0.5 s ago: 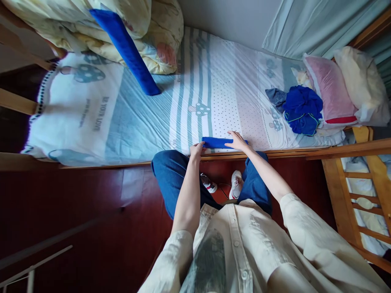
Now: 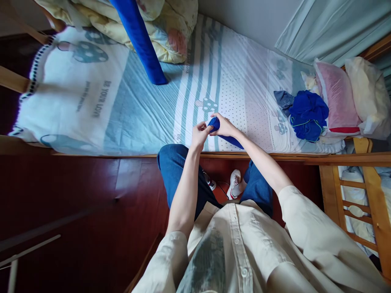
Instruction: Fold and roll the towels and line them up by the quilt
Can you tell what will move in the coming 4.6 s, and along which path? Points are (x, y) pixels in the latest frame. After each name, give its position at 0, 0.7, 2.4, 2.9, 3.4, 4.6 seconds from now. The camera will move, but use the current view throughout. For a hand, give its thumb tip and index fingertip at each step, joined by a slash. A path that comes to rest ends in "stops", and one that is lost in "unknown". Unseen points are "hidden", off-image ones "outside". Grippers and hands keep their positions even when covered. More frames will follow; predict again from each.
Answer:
rolled blue towel: (225, 133) (180, 86) (155, 57) (153, 54) (143, 47) (153, 56)
left hand: (213, 124)/(206, 127) (191, 102)/(182, 96) (172, 88)/(158, 79) (168, 89)/(156, 80) (171, 89)/(146, 75) (234, 150)/(233, 141)
right hand: (209, 134)/(208, 116) (161, 66)/(174, 61) unknown

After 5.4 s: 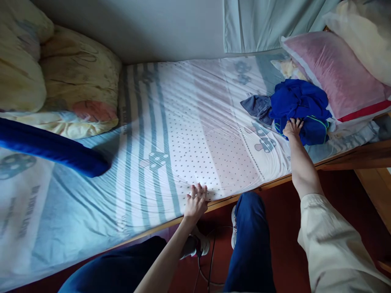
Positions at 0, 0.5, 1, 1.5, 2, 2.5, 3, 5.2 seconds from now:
long blue towel: (296, 114) (275, 159) (267, 195) outside outside outside outside outside
left hand: (204, 200)/(205, 186) (207, 199)/(207, 184) outside/(204, 277) outside outside outside unknown
right hand: (283, 126)/(285, 123) (274, 192)/(273, 195) (253, 240)/(248, 245) outside outside outside outside outside/(320, 289)

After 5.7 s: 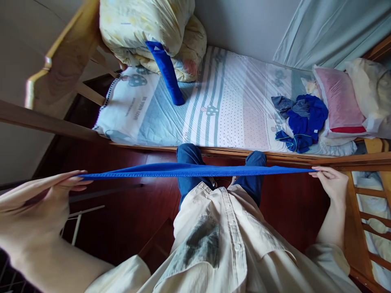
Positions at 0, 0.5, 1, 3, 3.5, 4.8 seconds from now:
long blue towel: (195, 171) (212, 149) (219, 105) (222, 117) stops
right hand: (313, 168)/(314, 169) (308, 143)/(307, 143) (297, 122)/(295, 121) (210, 129)/(206, 126) (235, 130)/(234, 125) (223, 131)/(225, 126)

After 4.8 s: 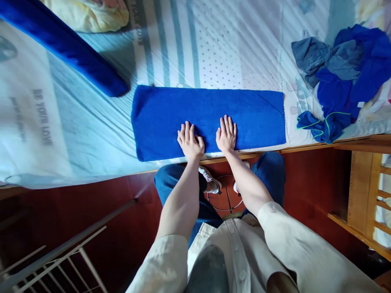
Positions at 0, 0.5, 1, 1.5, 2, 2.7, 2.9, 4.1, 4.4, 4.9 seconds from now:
long blue towel: (209, 121) (209, 121) (209, 121) (209, 121) (209, 121) (223, 115) (224, 115) (212, 123) stops
left hand: (199, 136)/(193, 124) (197, 137)/(194, 127) (227, 127)/(229, 120) (198, 125)/(205, 124) (145, 137)/(151, 128) unknown

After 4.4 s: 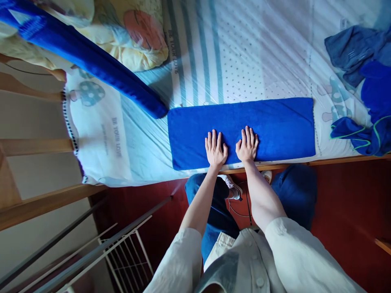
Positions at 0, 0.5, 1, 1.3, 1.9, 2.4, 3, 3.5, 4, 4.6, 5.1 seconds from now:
long blue towel: (242, 133) (242, 133) (242, 133) (242, 133) (242, 133) (242, 133) (242, 133) (240, 134) (242, 136) (259, 155) (306, 209)
left hand: (225, 145)/(221, 133) (224, 145)/(221, 132) (224, 145)/(220, 132) (224, 145)/(220, 131) (228, 162)/(225, 149) (242, 194)/(242, 191) (242, 164)/(248, 158) (242, 116)/(244, 107) (243, 108)/(245, 106) (247, 109)/(249, 99) unknown
right hand: (241, 141)/(241, 129) (243, 141)/(241, 130) (288, 112)/(293, 101) (302, 102)/(306, 92) (319, 152)/(322, 142) (261, 173)/(259, 172) (247, 161)/(247, 164) (247, 161)/(247, 166) (245, 162)/(243, 164) (279, 189)/(276, 186) outside

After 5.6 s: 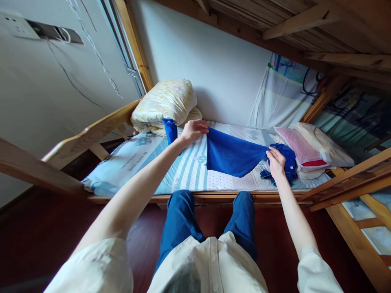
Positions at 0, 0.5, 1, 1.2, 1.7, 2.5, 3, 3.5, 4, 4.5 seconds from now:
long blue towel: (235, 153) (226, 164) (222, 177) (223, 159) (220, 163) (219, 175) stops
left hand: (213, 133)/(208, 128) (200, 144)/(195, 139) (199, 155)/(195, 152) (205, 136)/(199, 135) (200, 168)/(198, 167) (196, 189)/(197, 186) (203, 178)/(200, 177) unknown
right hand: (265, 151)/(268, 148) (261, 162)/(265, 158) (250, 164)/(253, 161) (246, 146)/(249, 144) (237, 173)/(238, 172) (236, 191)/(237, 192) (235, 187)/(238, 189) (233, 172)/(234, 173) (232, 161)/(233, 161) (234, 161)/(235, 162)

